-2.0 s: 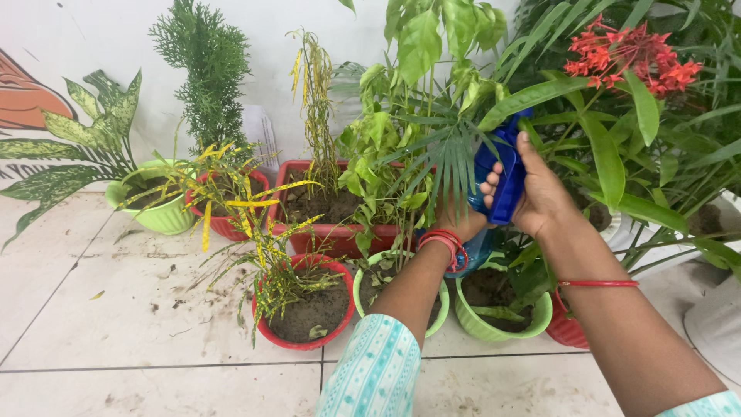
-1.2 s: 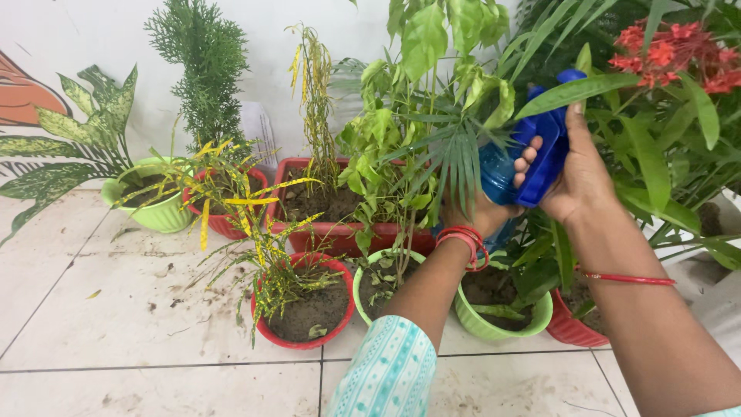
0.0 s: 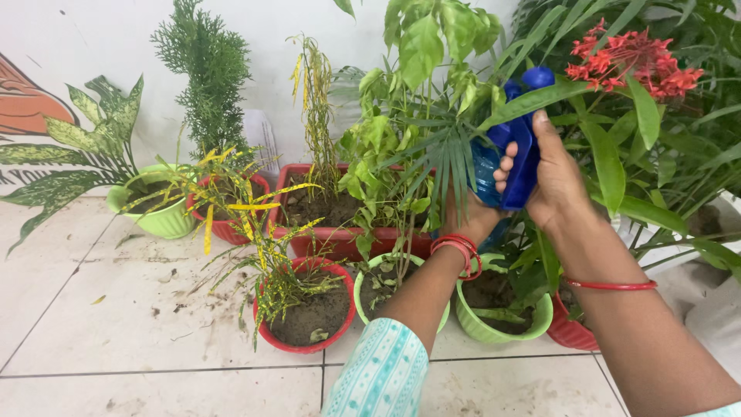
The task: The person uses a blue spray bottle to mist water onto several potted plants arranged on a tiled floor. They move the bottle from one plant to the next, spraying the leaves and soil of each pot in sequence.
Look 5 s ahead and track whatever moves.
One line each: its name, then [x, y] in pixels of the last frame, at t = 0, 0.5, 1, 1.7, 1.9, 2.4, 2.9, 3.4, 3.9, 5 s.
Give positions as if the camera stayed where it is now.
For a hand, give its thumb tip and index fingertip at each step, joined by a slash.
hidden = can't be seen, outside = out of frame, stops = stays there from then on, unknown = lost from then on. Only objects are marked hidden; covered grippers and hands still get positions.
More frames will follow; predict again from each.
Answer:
blue pump spray bottle: [494, 169] [486, 181] [483, 197] [480, 211] stops
left hand: [516, 208]/[500, 170] [514, 219]/[496, 173] [505, 234]/[472, 197] [503, 240]/[470, 201] [502, 233]/[485, 201] [451, 171]/[482, 176] [493, 199]/[485, 180] [488, 205]/[476, 181] [483, 217]/[469, 189] [493, 202]/[477, 175]
right hand: [546, 110]/[514, 149] [528, 121]/[503, 160] [524, 130]/[498, 168] [503, 141]/[487, 174] [501, 143]/[488, 174] [506, 138]/[487, 180] [510, 135]/[486, 180] [490, 153]/[477, 181] [490, 151]/[476, 177] [496, 147]/[482, 178]

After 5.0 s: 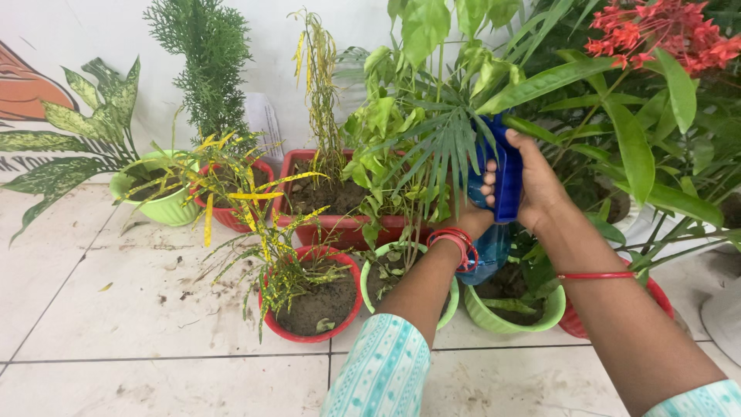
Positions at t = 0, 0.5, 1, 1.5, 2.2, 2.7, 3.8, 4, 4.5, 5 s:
blue pump spray bottle: [486, 202] [487, 202] [476, 212] [473, 216] [489, 228] [476, 265] [596, 297] [629, 294] [672, 249] [630, 273]
left hand: [505, 191]/[489, 162] [505, 217]/[488, 184] [500, 232]/[468, 181] [493, 234]/[471, 192] [505, 261]/[493, 210] [473, 287]/[489, 241] [620, 273]/[599, 223] [660, 272]/[628, 212] [706, 265]/[621, 191] [542, 246]/[529, 247]
right hand: [511, 131]/[495, 165] [512, 136]/[497, 165] [502, 149]/[488, 173] [496, 142]/[485, 170] [506, 165]/[494, 199] [495, 214]/[486, 246] [697, 253]/[637, 289] outside/[684, 268] outside outside

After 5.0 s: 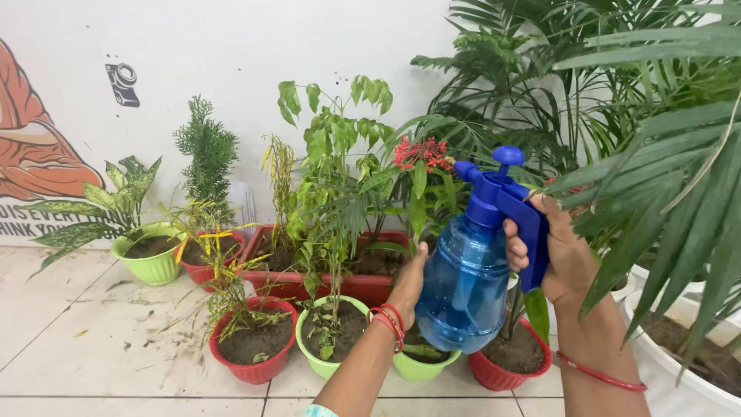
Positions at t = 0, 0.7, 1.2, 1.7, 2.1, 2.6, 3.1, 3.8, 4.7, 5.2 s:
blue pump spray bottle: [474, 257] [509, 226] [517, 223] [535, 216] [542, 217] [539, 216] [536, 221] [534, 223] [542, 224] [632, 216]
left hand: [421, 245]/[424, 252] [539, 262]/[471, 190] [542, 262]/[477, 185] [560, 247]/[488, 171] [570, 246]/[507, 172] [567, 245]/[517, 168] [563, 254]/[514, 173] [559, 255]/[509, 177] [560, 248]/[505, 178] [662, 281]/[568, 163]
right hand: [543, 193]/[524, 214] [576, 160]/[551, 193] [585, 155]/[559, 195] [621, 141]/[580, 182] [626, 147]/[597, 178] [628, 146]/[598, 174] [628, 146]/[596, 177] [620, 152]/[585, 181] [611, 145]/[576, 181] outside/[702, 172]

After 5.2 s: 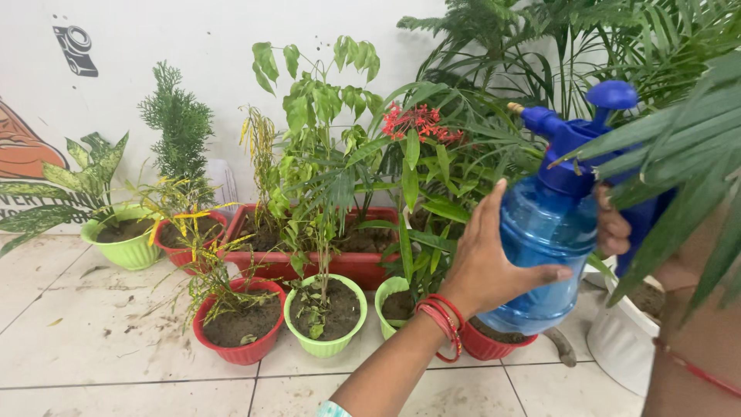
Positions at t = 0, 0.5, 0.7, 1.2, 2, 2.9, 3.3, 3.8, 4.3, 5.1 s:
blue pump spray bottle: [549, 225] [647, 243] [638, 244] [599, 262] [569, 264] [566, 270] [566, 270] [563, 270] [548, 272] [490, 258]
left hand: [566, 278]/[496, 179] [654, 325]/[575, 203] [634, 321]/[577, 209] [611, 331]/[566, 230] [577, 305]/[534, 214] [584, 309]/[545, 222] [583, 309]/[556, 229] [580, 311]/[575, 245] [563, 306]/[512, 225] [501, 298]/[470, 223]
right hand: [661, 165]/[608, 190] outside outside/[709, 234] [704, 204]/[654, 226] [662, 203]/[617, 217] [645, 201]/[614, 221] [645, 195]/[609, 215] [639, 198]/[601, 226] [625, 199]/[593, 223] [561, 186]/[538, 214]

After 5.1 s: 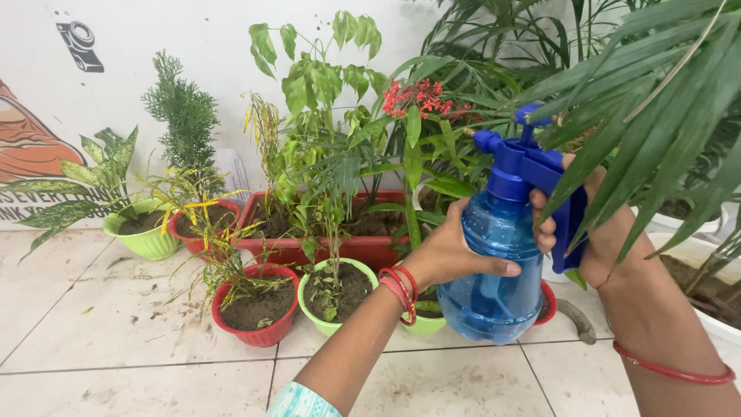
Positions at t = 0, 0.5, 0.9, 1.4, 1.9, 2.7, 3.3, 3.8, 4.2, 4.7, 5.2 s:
blue pump spray bottle: [500, 234] [499, 238] [513, 237] [501, 243] [481, 254] [468, 269] [453, 274] [457, 241] [455, 235] [432, 272] [425, 295]
left hand: [512, 274]/[480, 200] [510, 280]/[480, 200] [523, 283]/[488, 203] [512, 285]/[486, 206] [494, 285]/[457, 220] [480, 296]/[484, 253] [463, 299]/[473, 253] [467, 279]/[449, 207] [474, 272]/[430, 190] [449, 302]/[417, 229] [439, 321]/[421, 257]
right hand: [574, 154]/[550, 185] [563, 162]/[541, 197] [573, 170]/[553, 204] [559, 168]/[543, 205] [537, 181]/[522, 217] [509, 206]/[500, 232] [494, 216]/[482, 239] [515, 195]/[497, 218] [524, 183]/[498, 215] [473, 218]/[460, 247] [473, 234]/[452, 273]

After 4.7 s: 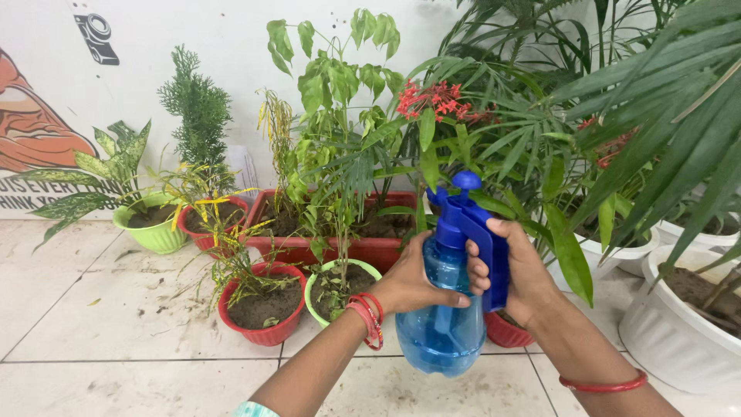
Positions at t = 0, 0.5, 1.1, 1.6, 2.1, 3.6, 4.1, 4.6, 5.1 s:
blue pump spray bottle: [447, 276] [438, 299] [433, 305] [440, 300] [481, 280] [487, 292] [470, 294] [459, 275] [455, 276]
left hand: [463, 307]/[431, 230] [452, 326]/[434, 259] [438, 338]/[433, 259] [435, 329]/[443, 263] [475, 298]/[464, 248] [509, 352]/[449, 266] [479, 349]/[435, 268] [459, 328]/[425, 252] [456, 331]/[421, 253]
right hand: [492, 221]/[477, 251] [491, 238]/[468, 277] [489, 261]/[453, 310] [455, 281]/[445, 301] [534, 211]/[518, 235] [496, 242]/[483, 269] [497, 260]/[481, 279] [524, 250]/[477, 280] [500, 253]/[474, 274]

